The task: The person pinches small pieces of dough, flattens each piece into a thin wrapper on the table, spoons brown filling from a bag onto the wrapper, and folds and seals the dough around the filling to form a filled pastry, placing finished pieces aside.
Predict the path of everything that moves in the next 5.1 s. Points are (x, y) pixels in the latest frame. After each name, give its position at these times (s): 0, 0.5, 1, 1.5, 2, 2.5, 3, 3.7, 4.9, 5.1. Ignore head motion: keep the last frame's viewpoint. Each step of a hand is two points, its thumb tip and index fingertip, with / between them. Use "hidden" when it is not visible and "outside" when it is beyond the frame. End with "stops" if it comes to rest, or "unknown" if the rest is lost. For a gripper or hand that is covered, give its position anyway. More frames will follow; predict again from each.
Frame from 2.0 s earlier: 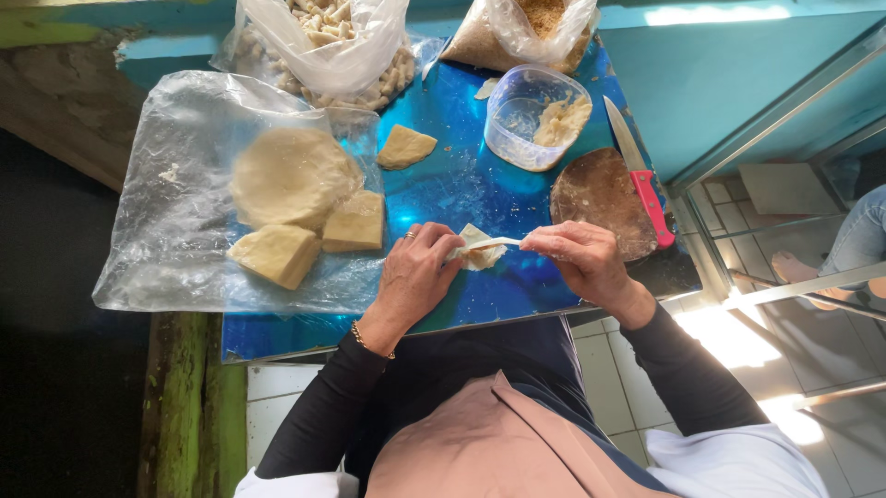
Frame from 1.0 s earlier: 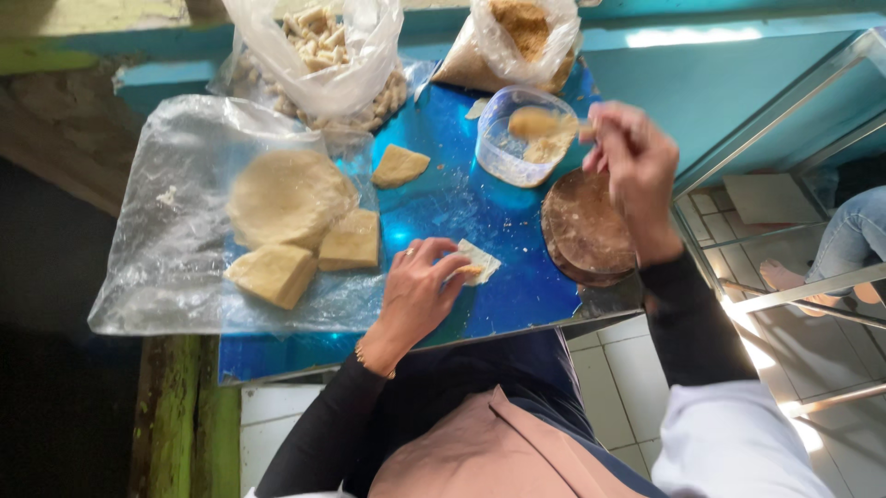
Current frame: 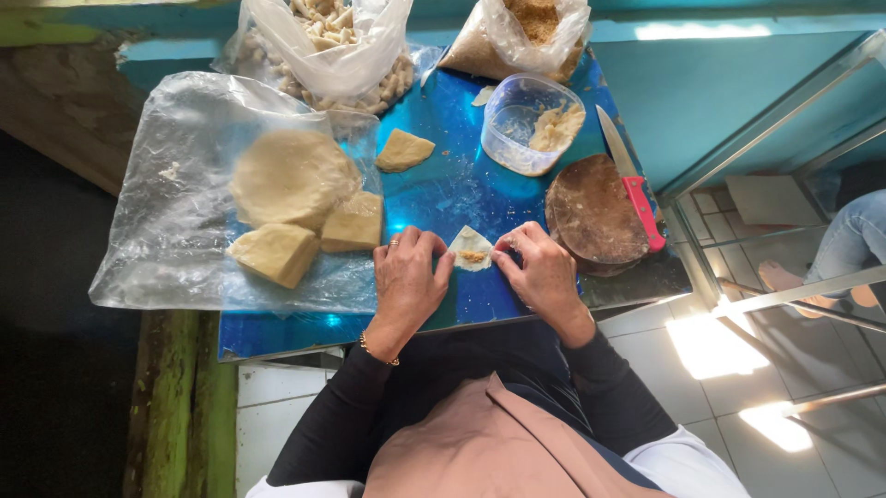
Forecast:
thin triangular dough wrapper: (471, 250) (468, 255) (470, 252) (472, 246) (474, 244) (477, 235) (477, 233) (480, 229) hidden hidden
left hand: (451, 255)/(441, 250) (451, 262)/(440, 258) (459, 254)/(451, 248) (468, 267)/(466, 262) (467, 249)/(460, 242) (471, 254)/(466, 250) (469, 232)/(464, 233) (475, 235)/(470, 229) (472, 204)/(471, 214) (483, 216)/(474, 224)
right hand: (493, 251)/(499, 249) (488, 256)/(497, 245) (492, 263)/(489, 242) (480, 273)/(476, 257) (477, 251)/(479, 243) (477, 246)/(480, 239) (479, 241)/(483, 235) (484, 232)/(484, 227) outside (441, 71)/(436, 61)

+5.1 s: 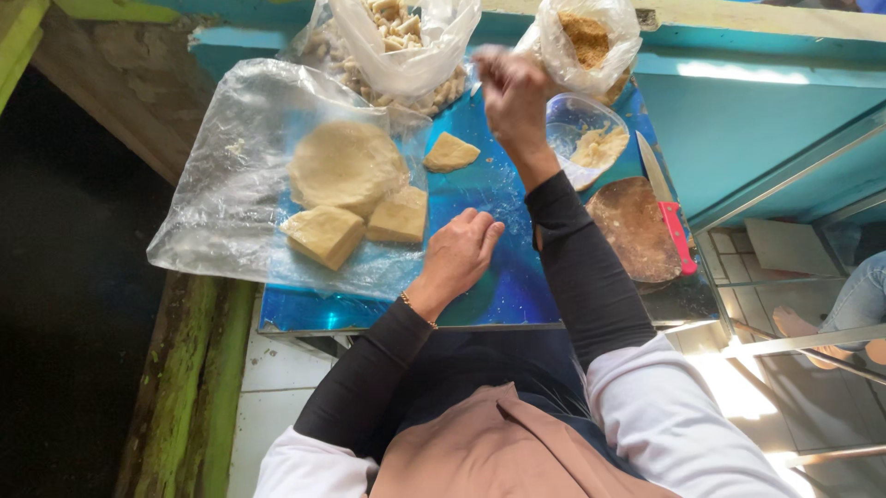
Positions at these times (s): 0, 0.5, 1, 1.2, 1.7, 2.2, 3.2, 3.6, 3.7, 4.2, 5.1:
thin triangular dough wrapper: hidden hidden (461, 126) (464, 112) (510, 239) (507, 234) (508, 231) (495, 232) stops
left hand: (500, 224)/(489, 232) (506, 227)/(493, 231) (482, 204)/(479, 182) (464, 180)/(461, 150) (474, 232)/(480, 222) (471, 262)/(471, 256) (477, 265)/(485, 250) (476, 264)/(483, 248) (475, 265)/(483, 248) (470, 285)/(478, 266) (460, 328)/(464, 310)
right hand: (476, 76)/(472, 65) (454, 155)/(453, 149) (460, 121)/(463, 119) (474, 97)/(476, 95) (510, 268)/(507, 259) (516, 265)/(507, 247) (529, 243)/(494, 225) (528, 233)/(497, 221) (524, 240)/(490, 229) (615, 58)/(615, 40) (586, 68)/(589, 72)

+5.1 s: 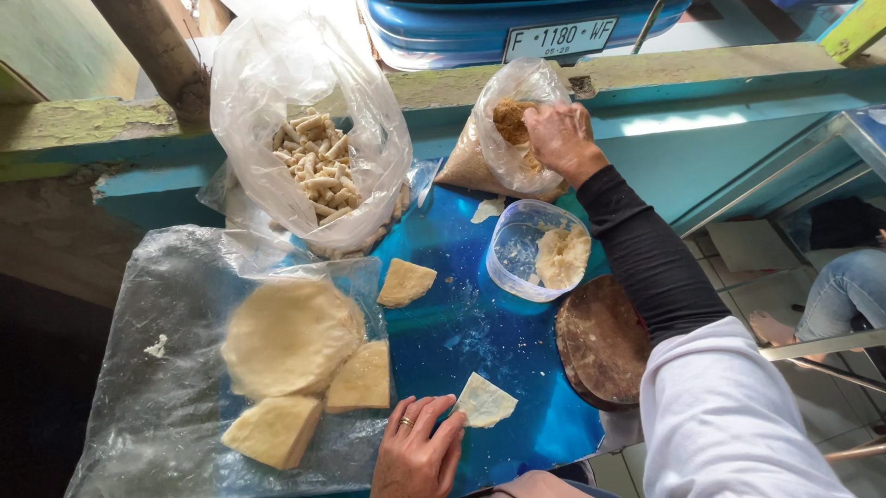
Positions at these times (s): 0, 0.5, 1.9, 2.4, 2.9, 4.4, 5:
small white plastic spoon: hidden (536, 134) (484, 349) (480, 364) (533, 203) hidden hidden
left hand: (458, 434)/(459, 415) (455, 440)/(457, 420) (442, 389)/(457, 366) (436, 392)/(452, 368) (436, 383)/(440, 364) (451, 368)/(445, 365) (460, 377)/(459, 367)
right hand: (534, 132)/(537, 135) (557, 116)/(551, 123) (522, 347)/(507, 339) (522, 370)/(504, 366) (583, 194)/(571, 196) (492, 357)/(496, 351) (476, 383)/(471, 358)

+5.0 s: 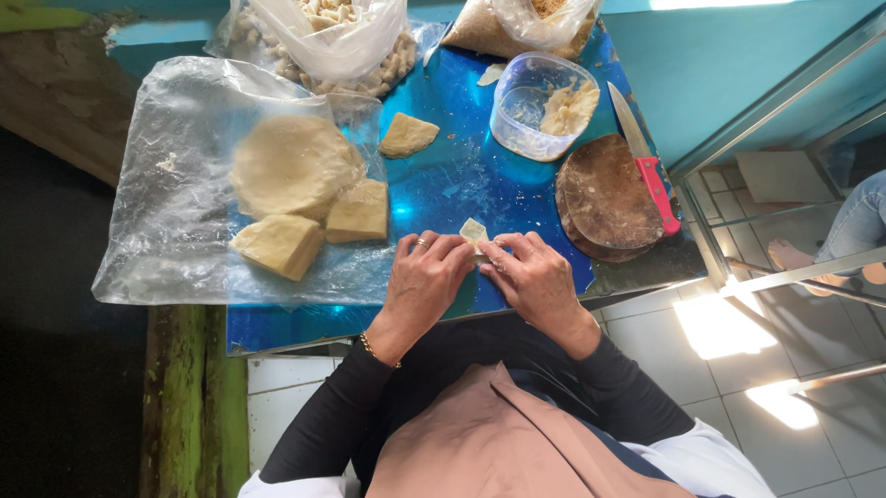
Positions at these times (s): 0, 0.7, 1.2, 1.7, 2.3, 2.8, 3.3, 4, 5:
thin triangular dough wrapper: (475, 237) (474, 231) (472, 225) (474, 220) (471, 216) (473, 215) (474, 208) hidden hidden
left hand: (469, 262)/(468, 251) (467, 232)/(464, 230) (468, 239)/(463, 236) (469, 222)/(462, 217) (466, 225)/(462, 219) (467, 222)/(464, 214) (467, 211)/(463, 199) (464, 188)/(464, 199) (425, 182)/(419, 153)
right hand: (484, 268)/(480, 243) (483, 236)/(482, 228) (476, 235)/(479, 227) (478, 237)/(481, 230) (479, 229)/(478, 222) (479, 223)/(481, 215) (484, 224)/(475, 203) unknown

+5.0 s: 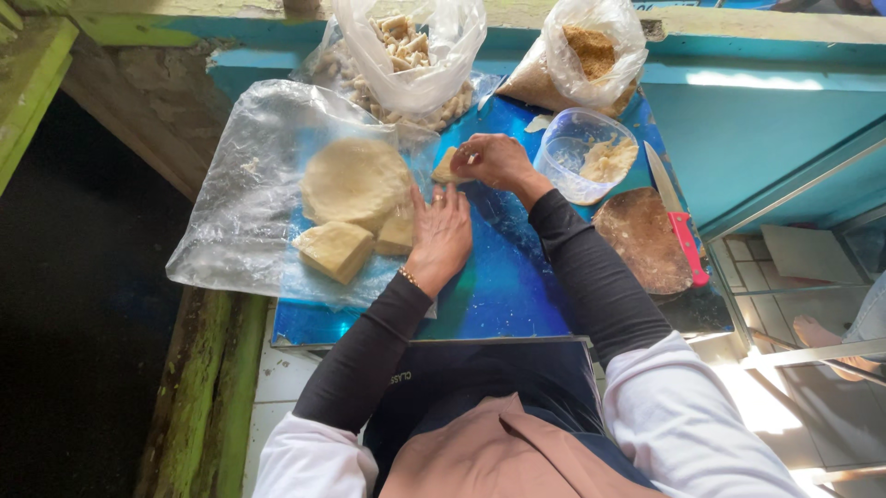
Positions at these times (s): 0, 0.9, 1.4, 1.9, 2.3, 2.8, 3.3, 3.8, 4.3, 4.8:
thin triangular dough wrapper: hidden hidden hidden (482, 140) (508, 268) (515, 285) stops
left hand: (460, 218)/(458, 191) (458, 217)/(452, 190) (458, 218)/(452, 192) (457, 216)/(452, 190) (465, 224)/(475, 211) (487, 301)/(493, 284) (493, 307)/(495, 289) stops
right hand: (457, 172)/(455, 165) (458, 176)/(457, 168) (458, 169)/(461, 163) (499, 129)/(498, 131) (516, 282)/(518, 279) (536, 277)/(534, 253) (616, 179)/(613, 180) (612, 195)/(598, 182) (533, 284)/(500, 266) (547, 285)/(510, 278)

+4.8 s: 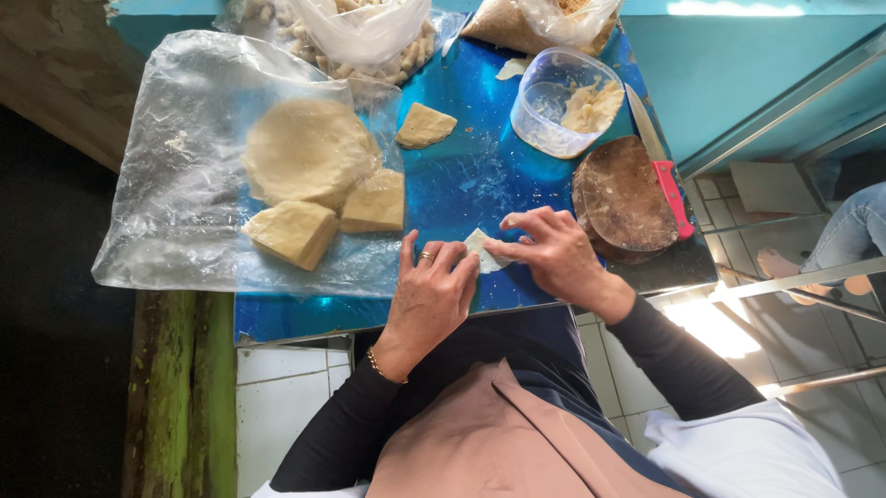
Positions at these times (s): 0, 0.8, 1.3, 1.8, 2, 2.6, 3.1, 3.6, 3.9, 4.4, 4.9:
small white plastic spoon: hidden hidden (583, 21) (587, 45) (558, 134) (500, 250) (497, 255) (509, 246) (570, 139) hidden hidden
left hand: (471, 275)/(473, 260) (482, 312)/(481, 293) (477, 314)/(479, 295) (473, 307)/(470, 296) (470, 305)/(468, 295) (462, 288)/(478, 262) (461, 293)/(482, 263) (456, 289)/(468, 267) (461, 291)/(471, 265) (454, 292)/(460, 281) (453, 279)/(447, 275)
right hand: (525, 246)/(486, 242) (597, 22)/(596, 28) (616, 5)/(604, 7) (636, 34)/(623, 34) (612, 116)/(598, 119) (531, 238)/(519, 232) (530, 244)/(519, 237) (548, 230)/(533, 224) (623, 128)/(611, 129) (586, 18)/(582, 12) (506, 269)/(511, 262)

